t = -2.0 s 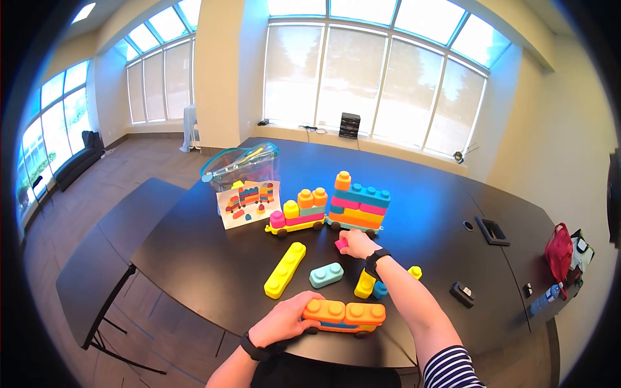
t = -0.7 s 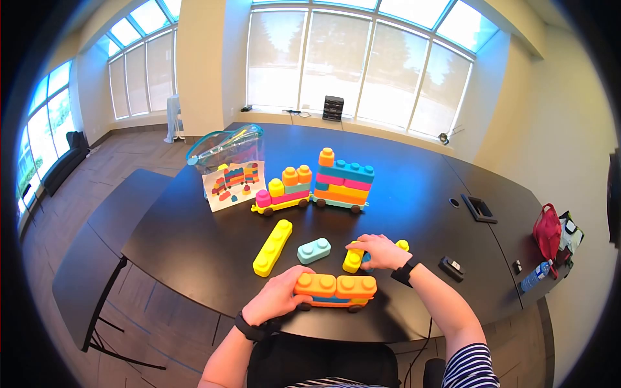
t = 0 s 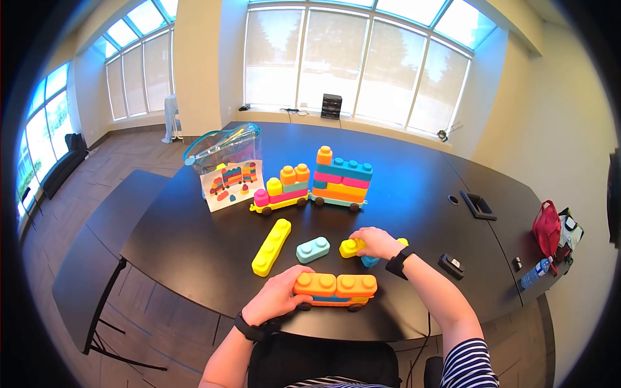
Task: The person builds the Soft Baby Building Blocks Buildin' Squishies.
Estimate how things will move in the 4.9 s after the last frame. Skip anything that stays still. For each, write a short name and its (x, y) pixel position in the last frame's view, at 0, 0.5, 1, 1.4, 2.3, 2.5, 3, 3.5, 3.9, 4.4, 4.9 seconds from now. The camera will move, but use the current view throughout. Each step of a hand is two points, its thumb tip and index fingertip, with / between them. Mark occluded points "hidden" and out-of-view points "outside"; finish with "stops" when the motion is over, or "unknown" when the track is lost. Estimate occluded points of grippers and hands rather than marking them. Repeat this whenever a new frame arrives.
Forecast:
yellow two-stud block: (352, 247) (315, 275) stops
yellow single-stud block: (403, 242) (403, 242) (403, 242) (393, 247) (360, 261) (351, 278) (351, 278) (361, 282) stops
blue single-stud block: (370, 261) (370, 261) (370, 261) (370, 261) (370, 261) (370, 261) (370, 261) (370, 261) (375, 255) (379, 274) (380, 277)
right hand: (359, 255)/(351, 236) (320, 286)/(315, 262) (318, 288)/(315, 266) (353, 238)/(346, 226) (358, 275)/(351, 247) (348, 290)/(342, 262) (342, 291)/(338, 266) (374, 256)/(369, 233) (371, 264)/(367, 246) (366, 288)/(362, 265) (362, 292)/(362, 266)

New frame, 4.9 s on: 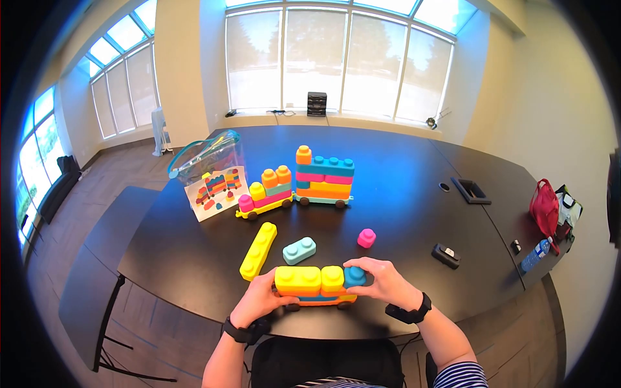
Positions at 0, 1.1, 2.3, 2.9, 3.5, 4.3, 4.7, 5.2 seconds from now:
pink single-stud block: (366, 238) (366, 238) hidden hidden hidden (367, 240) (369, 228) (365, 253)
blue single-stud block: (355, 277) (364, 281) (364, 294) stops
long yellow four-stud block: (258, 250) (306, 238) (302, 273) (305, 272) (325, 277) stops
pale blue two-stud block: (299, 250) (299, 250) (299, 250) (323, 231) (325, 261) stops
left hand: (297, 300)/(294, 275) (281, 262)/(289, 230) (279, 293)/(292, 264) (281, 292)/(296, 263) (304, 289)/(302, 249) (304, 288)/(298, 257) stops
right hand: (347, 291)/(345, 265) (346, 294)/(349, 252) (345, 247)/(328, 224) (330, 236)/(325, 222) (334, 271)/(326, 252) (368, 249)/(361, 235) (368, 231)/(371, 216) (364, 264)/(359, 235)

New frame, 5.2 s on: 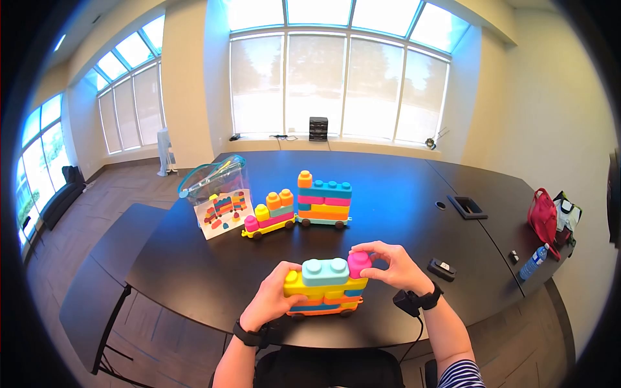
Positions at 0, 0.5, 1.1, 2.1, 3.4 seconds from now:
orange toy train car: (325, 308) (325, 308) (352, 283) (382, 228) (374, 229)
pink single-stud block: (359, 264) (360, 269) (390, 245) (413, 203) (403, 205)
yellow two-stud block: (311, 298) (311, 298) (341, 272) (374, 211) (366, 211)
yellow single-stud block: (334, 296) (334, 296) (369, 269) (396, 207) (387, 210)
blue single-stud block: (353, 293) (353, 293) (386, 266) (408, 208) (399, 213)
long yellow four-stud block: (325, 287) (325, 287) (357, 262) (389, 208) (380, 209)
pale blue two-stud block: (325, 272) (325, 272) (360, 246) (392, 197) (383, 196)
left hand: (305, 297)/(300, 270) (306, 297)/(301, 270) (329, 275)/(325, 220) (344, 208)/(347, 191) (324, 177)/(321, 161)
right hand: (359, 275)/(354, 249) (359, 284)/(355, 251) (373, 283)/(372, 260) (398, 231)/(401, 220) (386, 234)/(392, 222)

